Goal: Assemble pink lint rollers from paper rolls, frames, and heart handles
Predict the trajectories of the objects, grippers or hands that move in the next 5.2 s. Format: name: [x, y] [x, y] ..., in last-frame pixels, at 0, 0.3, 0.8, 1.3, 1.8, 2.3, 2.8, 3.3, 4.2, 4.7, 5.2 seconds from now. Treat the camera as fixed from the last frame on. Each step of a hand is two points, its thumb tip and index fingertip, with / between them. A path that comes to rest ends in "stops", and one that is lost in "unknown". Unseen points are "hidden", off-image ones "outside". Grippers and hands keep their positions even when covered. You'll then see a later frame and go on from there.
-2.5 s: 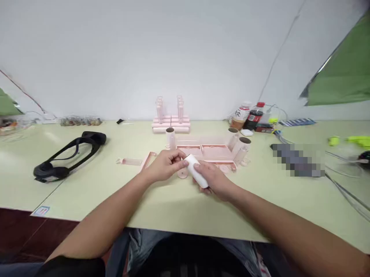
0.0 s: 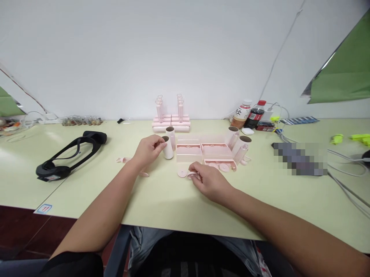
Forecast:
pink roller frame: [144, 173] [144, 173] [144, 173] [154, 167] [173, 180] [191, 178] [191, 179] [191, 186] [186, 160] [188, 163] [189, 163]
pink roller handle: [127, 160] [127, 160] [131, 166] [136, 173] hidden hidden hidden hidden hidden hidden hidden
pink heart handle tip: [120, 160] [120, 160] [124, 168] [128, 175] hidden hidden hidden hidden hidden hidden hidden
left hand: [165, 144]/[164, 146] [167, 146]/[167, 147] [137, 161]/[142, 156] [147, 176]/[150, 172] [169, 180]/[171, 180] [185, 181]/[189, 179] [185, 182]/[189, 181] [185, 183]/[187, 182] [171, 165]/[172, 168] [175, 164]/[172, 167] [176, 167]/[175, 168]
right hand: [194, 177]/[190, 174] [194, 180]/[193, 183] [192, 182]/[192, 183] [193, 182]/[193, 180] [189, 176]/[187, 178] [186, 175]/[185, 192] [188, 177]/[191, 196] [187, 185]/[191, 204] [208, 158]/[210, 155] [193, 179]/[193, 182] [193, 177]/[194, 178]

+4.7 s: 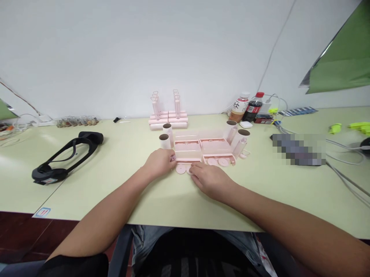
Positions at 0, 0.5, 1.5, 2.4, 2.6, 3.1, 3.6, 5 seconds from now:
left hand: [174, 161]/[171, 165] [175, 164]/[174, 165] [173, 163]/[170, 166] [178, 166]/[173, 168] [179, 167]/[173, 169] [179, 169]/[172, 170] [181, 166]/[175, 167] [177, 177]/[176, 167]
right hand: [193, 175]/[193, 178] [193, 173]/[193, 174] [191, 172]/[193, 176] [183, 176]/[186, 169] [181, 176]/[183, 167] [181, 173]/[182, 165] [190, 170]/[189, 163] [196, 170]/[197, 170]

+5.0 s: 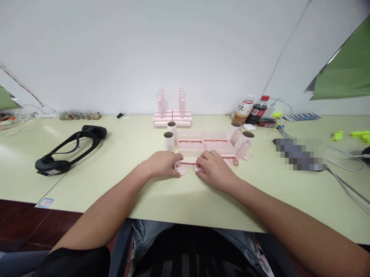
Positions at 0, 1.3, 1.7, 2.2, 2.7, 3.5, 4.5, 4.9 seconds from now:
right hand: [199, 169]/[199, 169] [189, 174]/[191, 175] [186, 176]/[188, 172] [184, 170]/[185, 166] [204, 173]/[207, 173] [202, 173]/[203, 170] [197, 175]/[200, 171] [198, 174]/[200, 171]

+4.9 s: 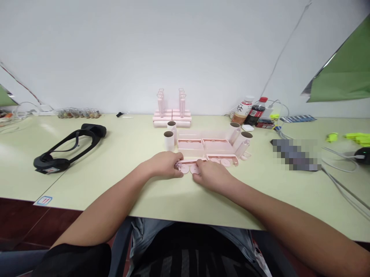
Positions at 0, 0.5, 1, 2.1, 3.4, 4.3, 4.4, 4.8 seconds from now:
pink round end cap: [194, 168] [196, 164] [196, 163] hidden [198, 162] stops
pink roller handle: hidden hidden hidden hidden [170, 156] [179, 152] [177, 153] [163, 141]
pink heart handle tip: hidden hidden hidden hidden hidden [185, 169] [184, 172] [179, 186]
left hand: [182, 175]/[180, 165] [179, 171]/[177, 164] [182, 170]/[178, 157] [176, 166]/[177, 163] [174, 163]/[168, 162] [191, 158]/[185, 163] [190, 156]/[182, 165] [171, 147]/[158, 150]
right hand: [197, 173]/[199, 170] [199, 167]/[200, 165] [199, 166]/[201, 166] [183, 166]/[185, 162] [185, 179]/[190, 180] [176, 175]/[187, 177] [176, 179]/[184, 181] [173, 199]/[178, 188]

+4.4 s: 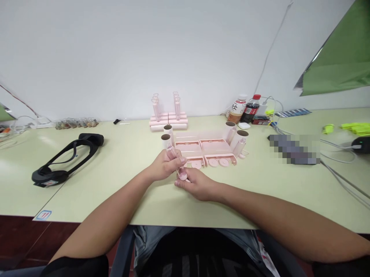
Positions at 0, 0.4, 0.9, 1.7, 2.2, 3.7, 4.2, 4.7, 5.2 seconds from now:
white paper roll: [166, 142] [166, 142] [166, 142] [166, 142] [166, 142] [163, 144] [144, 141] [159, 151] [158, 181]
pink round end cap: [182, 164] [182, 164] [182, 164] [182, 164] [182, 164] [182, 164] [182, 163] [181, 165] [183, 172]
pink roller handle: [174, 156] [161, 145] [169, 150] [173, 148] stops
pink heart handle tip: [183, 175] [180, 189] [180, 191] [181, 177] [172, 169] [165, 156] stops
left hand: [187, 159]/[180, 168] [169, 150]/[157, 155] [172, 161]/[166, 162] [180, 173]/[174, 173] [170, 176]/[173, 172] [163, 145]/[162, 141] [144, 128]/[132, 125] [165, 145]/[159, 133] [172, 185]/[171, 177]
right hand: [176, 182]/[184, 184] [174, 203]/[178, 191] [176, 203]/[182, 199] [177, 185]/[181, 187] [176, 182]/[178, 183] [178, 191]/[177, 190] [183, 177]/[179, 172] [185, 180]/[183, 179] [181, 177]/[183, 172]

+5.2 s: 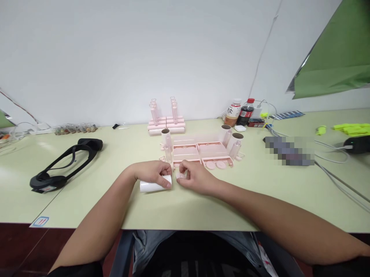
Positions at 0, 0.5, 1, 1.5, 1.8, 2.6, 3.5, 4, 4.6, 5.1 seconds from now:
white paper roll: [156, 185] [164, 174] [165, 172] [163, 170] [164, 171] [169, 161] [167, 156] [167, 155] [164, 149] [170, 152]
pink round end cap: [180, 175] [178, 168] [178, 166] [176, 162] [168, 155] hidden hidden hidden hidden hidden
pink round end cap: hidden hidden hidden hidden hidden hidden [188, 180] [186, 182] [182, 165] [186, 159]
left hand: [170, 189]/[168, 180] [178, 178]/[177, 168] [178, 173]/[178, 165] [177, 169]/[175, 160] [172, 154]/[167, 153] [161, 143]/[163, 152] [157, 140]/[157, 149] [157, 140]/[157, 148] [152, 136]/[151, 146] [159, 139]/[153, 151]
right hand: [179, 180]/[181, 175] [177, 172]/[180, 167] [180, 171]/[179, 166] [186, 175]/[178, 164] [192, 166]/[188, 166] [190, 178]/[187, 175] [189, 185]/[184, 180] [188, 188]/[185, 182] [183, 171]/[189, 167] [186, 164]/[195, 164]

